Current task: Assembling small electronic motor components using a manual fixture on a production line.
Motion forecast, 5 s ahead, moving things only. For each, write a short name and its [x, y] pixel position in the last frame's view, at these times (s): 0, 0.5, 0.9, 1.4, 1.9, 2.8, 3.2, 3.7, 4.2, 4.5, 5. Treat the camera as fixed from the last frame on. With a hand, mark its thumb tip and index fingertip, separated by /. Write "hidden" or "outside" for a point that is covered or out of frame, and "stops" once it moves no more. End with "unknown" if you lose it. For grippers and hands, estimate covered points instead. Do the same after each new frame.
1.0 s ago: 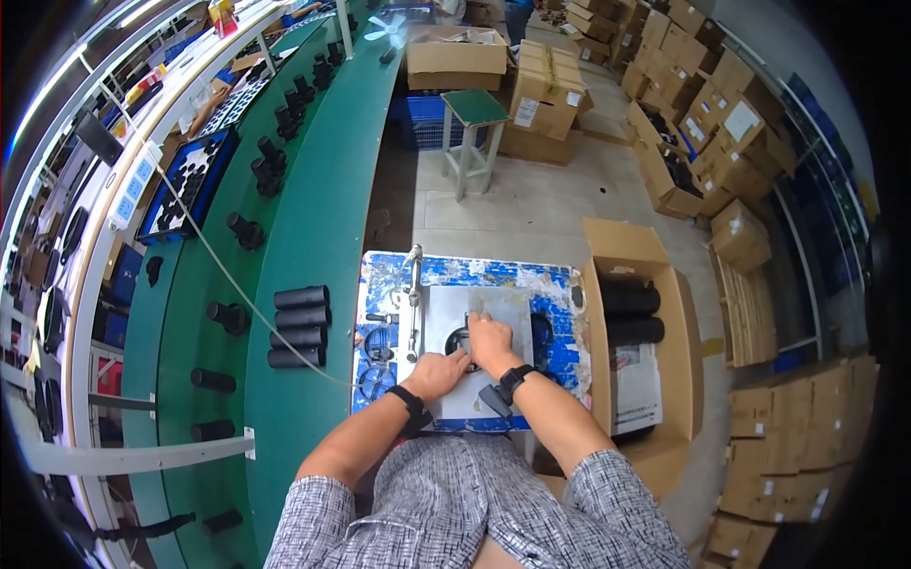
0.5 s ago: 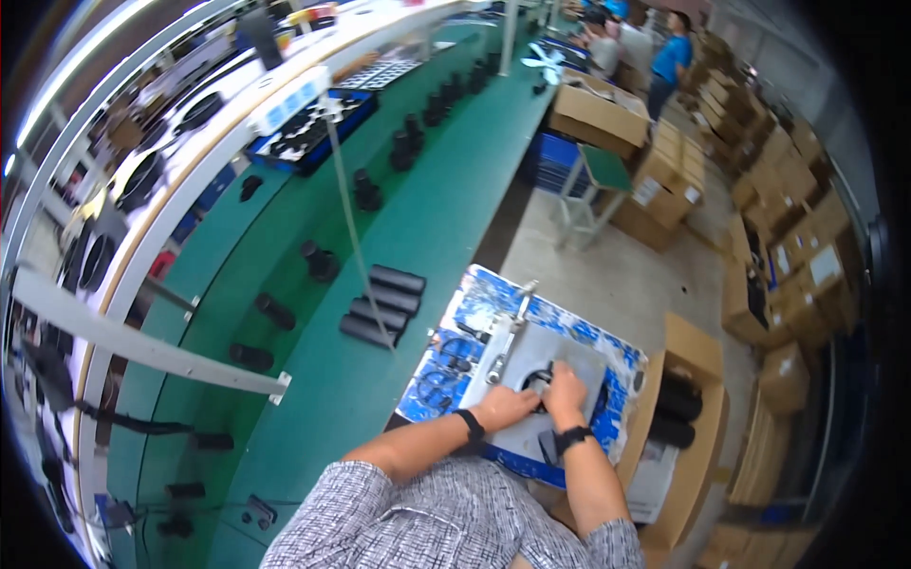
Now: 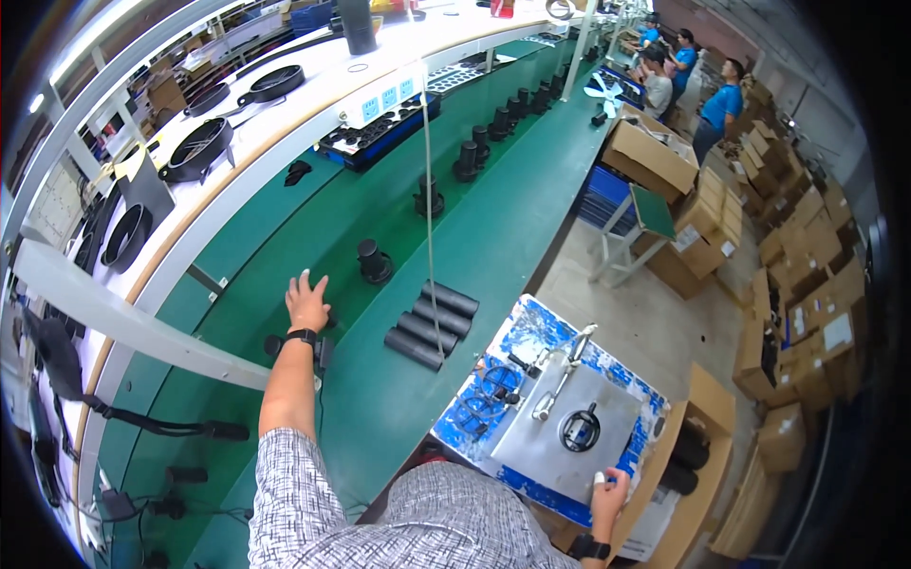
black cylindrical tube housing: [322, 316] [354, 327] [600, 431] [611, 439] [596, 427] [596, 430] [599, 431] [566, 454] [370, 271] [369, 274] [433, 278]
black spoked plastic ring: [579, 430] [579, 430] [579, 430] [579, 430] [579, 430] [579, 430] [584, 429] [543, 443] [379, 280] [374, 284] [447, 295]
left hand: [324, 299]/[328, 288] [350, 302]/[355, 293] [590, 432]/[604, 413] [525, 454]/[532, 446] [524, 456]/[532, 449] [510, 360]/[510, 352] [505, 362]/[506, 348] [513, 473]/[513, 436] [365, 269]/[351, 251] [351, 261]/[339, 247] [389, 335]/[387, 319]
right hand: [601, 478]/[611, 472] [588, 466]/[594, 460] [563, 438]/[596, 412] [589, 441]/[609, 428] [586, 441]/[597, 415] [571, 440]/[597, 426] [575, 440]/[598, 424] [525, 456]/[543, 418] [550, 469]/[558, 453] [573, 534]/[579, 529] [588, 490]/[597, 488]

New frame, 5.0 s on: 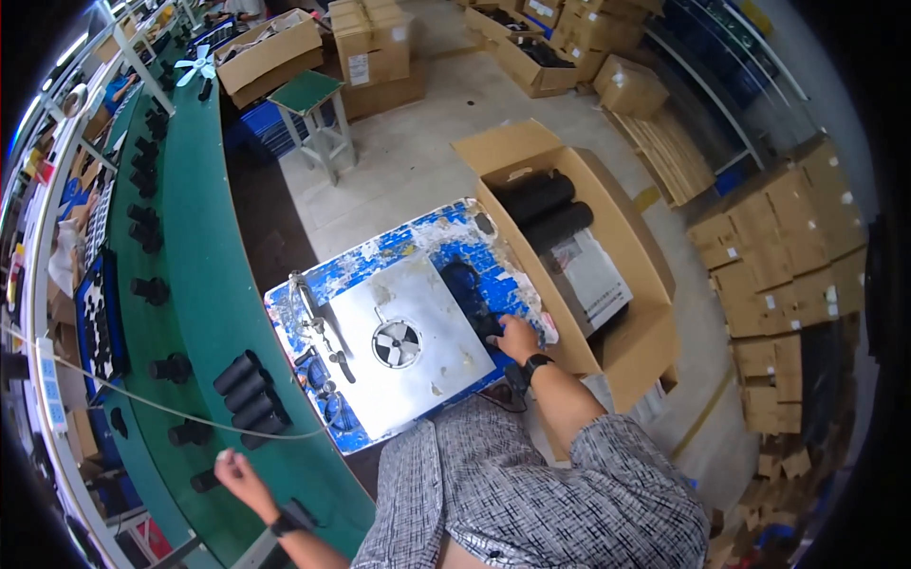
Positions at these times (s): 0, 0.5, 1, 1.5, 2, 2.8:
black spoked plastic ring: [490, 330] [489, 343] [409, 389] [389, 388] [396, 350] [393, 344]
left hand: [238, 457]/[225, 451] [418, 389]/[412, 369] [407, 395]/[403, 380] [394, 389]/[374, 373] [400, 355]/[381, 350] [389, 350]/[375, 337]
right hand: [498, 335]/[502, 324] [485, 344]/[474, 343] [451, 374]/[441, 362] [406, 385]/[406, 352] [409, 353]/[414, 326] [410, 357]/[397, 312]

